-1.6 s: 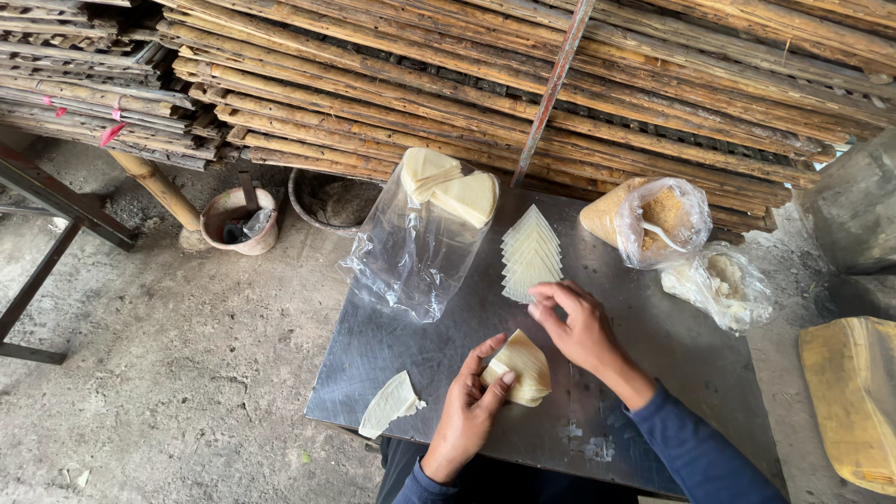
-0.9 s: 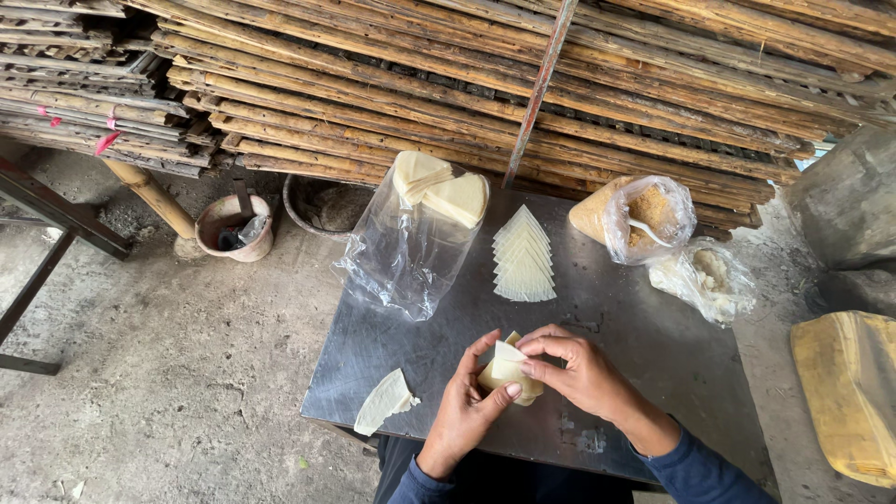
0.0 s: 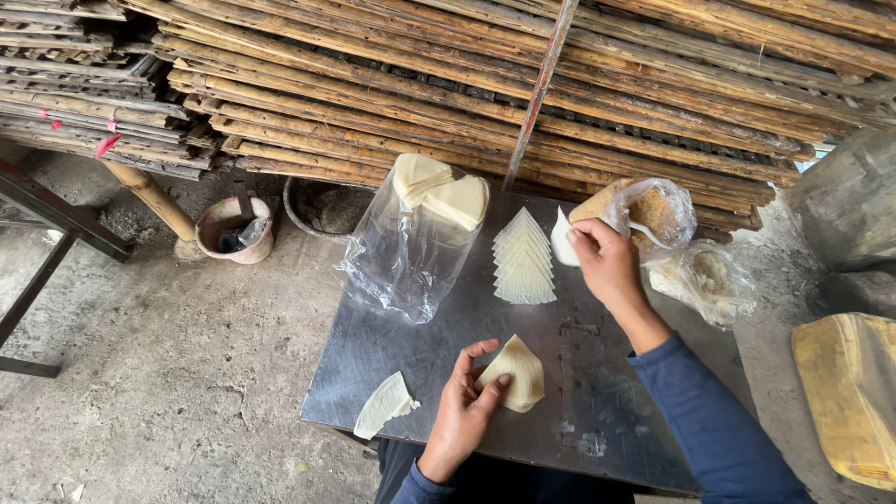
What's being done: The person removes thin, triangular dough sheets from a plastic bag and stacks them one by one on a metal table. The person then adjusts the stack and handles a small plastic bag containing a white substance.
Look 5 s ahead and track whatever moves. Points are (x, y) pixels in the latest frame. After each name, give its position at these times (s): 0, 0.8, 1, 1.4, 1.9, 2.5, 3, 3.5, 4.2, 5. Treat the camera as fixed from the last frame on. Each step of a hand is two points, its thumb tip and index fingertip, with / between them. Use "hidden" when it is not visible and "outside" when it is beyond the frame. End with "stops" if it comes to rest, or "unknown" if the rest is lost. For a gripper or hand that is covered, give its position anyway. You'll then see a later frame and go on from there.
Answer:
thin triangular dough sheet: (564, 241) (523, 286) (522, 287) (523, 290) (523, 290) (523, 290) (523, 290) (523, 290) hidden hidden
thin triangular dough sheet: hidden hidden hidden hidden hidden (511, 371) (514, 369) (533, 339) (521, 292) (520, 297)
right hand: (572, 237)/(571, 234) (524, 306)/(517, 294) (525, 307)/(516, 297) (528, 313)/(524, 294) (514, 395)/(512, 369) (522, 372)/(517, 367) (524, 370)/(522, 362) (544, 332)/(543, 333) (536, 291)/(533, 287) (521, 323)/(515, 311)

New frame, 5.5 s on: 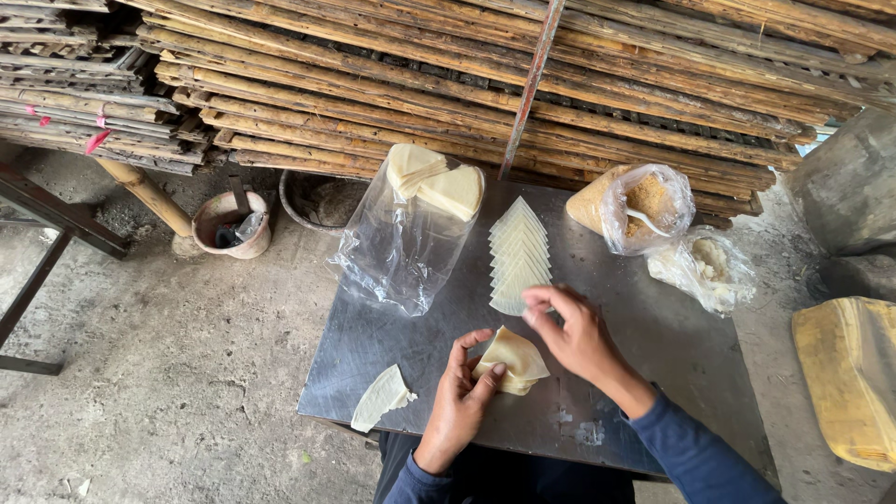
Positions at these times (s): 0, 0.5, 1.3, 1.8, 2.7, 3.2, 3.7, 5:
thin triangular dough sheet: hidden (510, 344) (537, 258) (521, 291) (517, 295) (519, 302) (519, 302) hidden
left hand: (500, 368)/(490, 334) (502, 367)/(491, 334) (505, 367)/(495, 334) (507, 368)/(496, 334) (506, 370)/(495, 335) (507, 384)/(489, 334) (504, 374)/(487, 331) (509, 377)/(506, 345)
right hand: (527, 313)/(524, 296) (522, 349)/(520, 345) (544, 253)/(546, 247) (535, 262)/(532, 256) (520, 320)/(514, 305) (538, 301)/(528, 289) (518, 376)/(513, 354) (527, 303)/(522, 295)

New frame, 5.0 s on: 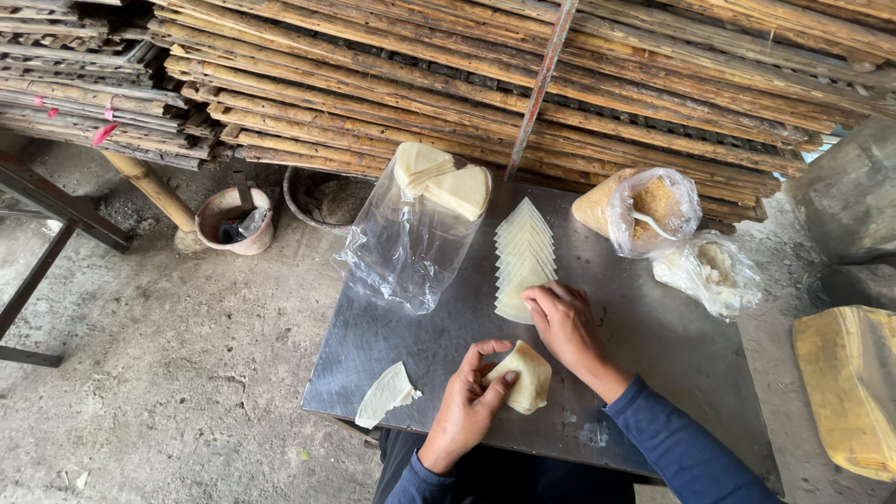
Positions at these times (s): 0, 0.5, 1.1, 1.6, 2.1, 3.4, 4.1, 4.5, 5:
stack of triangular dough sheets: (522, 377) (524, 379) (518, 367) (511, 365) (516, 379) (530, 401) (522, 371) (512, 365) (511, 371)
thin triangular dough sheet: hidden hidden hidden hidden (522, 355) (520, 317) (521, 324) stops
left hand: (512, 377)/(509, 345) (512, 380)/(510, 349) (508, 391)/(497, 341) (508, 385)/(496, 337) (517, 391)/(503, 343) (514, 396)/(520, 370) (508, 400)/(501, 347) (507, 392)/(502, 345) (511, 376)/(506, 345)
right hand: (530, 304)/(526, 295) (524, 333)/(518, 318) (546, 308)/(534, 297) (518, 400)/(521, 365) (537, 364)/(535, 360) (530, 347)/(519, 328) (553, 333)/(551, 313) (522, 388)/(524, 368) (523, 390)/(526, 373)

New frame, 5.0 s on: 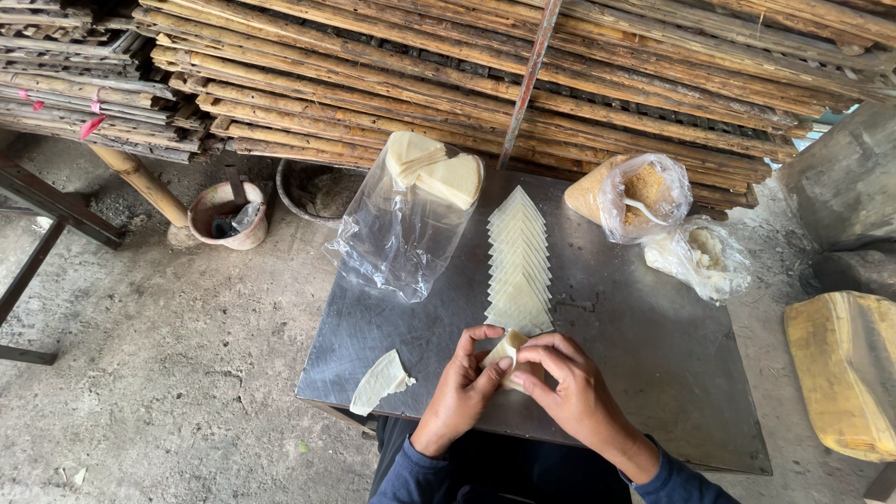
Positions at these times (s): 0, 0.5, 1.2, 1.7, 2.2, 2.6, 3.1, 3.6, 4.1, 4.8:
stack of triangular dough sheets: (507, 357) (510, 357) (513, 374) (520, 381) (523, 388) (522, 395) (521, 370) (511, 354) (510, 366) (523, 373)
thin triangular dough sheet: hidden hidden (517, 354) (572, 255) (513, 316) stops
thin triangular dough sheet: hidden hidden hidden hidden hidden hidden hidden hidden (515, 358) (553, 332)
left hand: (507, 362)/(502, 332) (508, 360)/(503, 330) (512, 361)/(505, 333) (513, 368)/(507, 339) (513, 374)/(512, 350) (514, 380)/(512, 354) (503, 379)/(498, 338) (503, 375)/(496, 334) (513, 377)/(503, 339) (508, 372)/(503, 344)
right hand: (519, 376)/(522, 358) (512, 381)/(519, 361) (523, 368)/(528, 364) (580, 265)/(581, 257) (526, 335)/(518, 312) (518, 344)/(514, 324) (544, 316)/(535, 305) (514, 383)/(517, 359) (528, 369)/(529, 361) (566, 323)/(561, 322)

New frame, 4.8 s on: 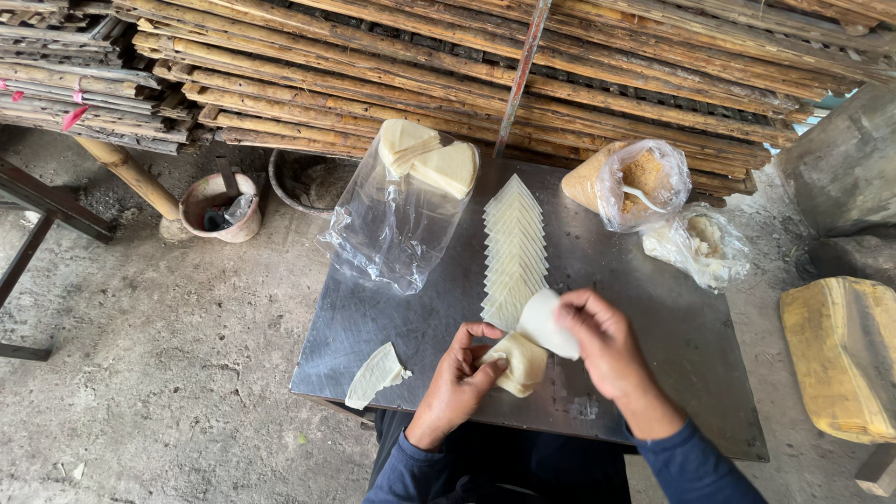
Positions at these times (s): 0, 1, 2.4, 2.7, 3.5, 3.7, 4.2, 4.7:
stack of triangular dough sheets: (518, 364) (528, 395) (517, 378) (521, 395) (519, 400) (519, 400) (521, 380) (510, 360)
thin triangular dough sheet: (549, 322) (509, 317) (511, 321) (511, 321) hidden hidden hidden hidden
thin triangular dough sheet: hidden hidden (535, 350) (569, 305) (506, 324) (506, 325) (512, 329) (512, 329)
left hand: (503, 363)/(498, 335) (513, 390)/(518, 368) (511, 369)/(505, 340) (517, 384)/(514, 362) (516, 390)/(513, 368) (515, 390)/(512, 368) (506, 376)/(503, 345) (506, 373)/(500, 335)
right hand: (562, 313)/(557, 312) (515, 350)/(508, 329) (543, 352)/(540, 352) (582, 297)/(576, 291) (512, 356)/(509, 329) (504, 367)/(505, 333) (545, 329)/(532, 305) (513, 387)/(522, 359)

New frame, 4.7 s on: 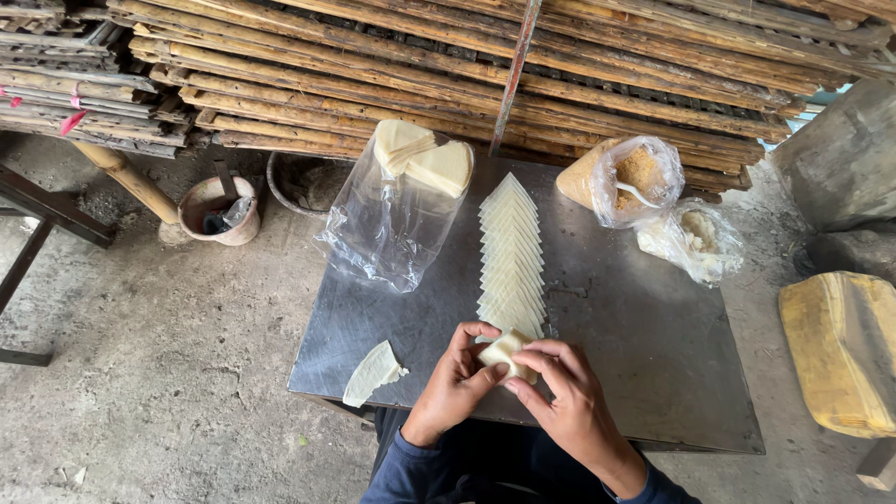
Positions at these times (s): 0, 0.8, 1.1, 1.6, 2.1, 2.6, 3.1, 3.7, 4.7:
stack of triangular dough sheets: (507, 356) (512, 378) (505, 398) (494, 399) (496, 402) (497, 402) (511, 368) (505, 352) (504, 347)
thin triangular dough sheet: hidden (546, 348) (580, 282) (506, 328) (506, 334) (506, 333) (510, 330) hidden hidden
left hand: (504, 368)/(497, 332) (507, 371)/(502, 346) (502, 380)/(502, 358) (484, 377)/(481, 359) (485, 381)/(484, 363) (488, 382)/(486, 363) (492, 368)/(486, 341) (500, 366)/(493, 336) (508, 372)/(497, 334)
right hand: (510, 382)/(519, 354) (556, 337)/(551, 335) (589, 281)/(587, 274) (520, 347)/(511, 332) (504, 372)/(502, 354) (497, 380)/(497, 356) (558, 339)/(559, 323) (511, 383)/(519, 355) (520, 381)/(524, 365)

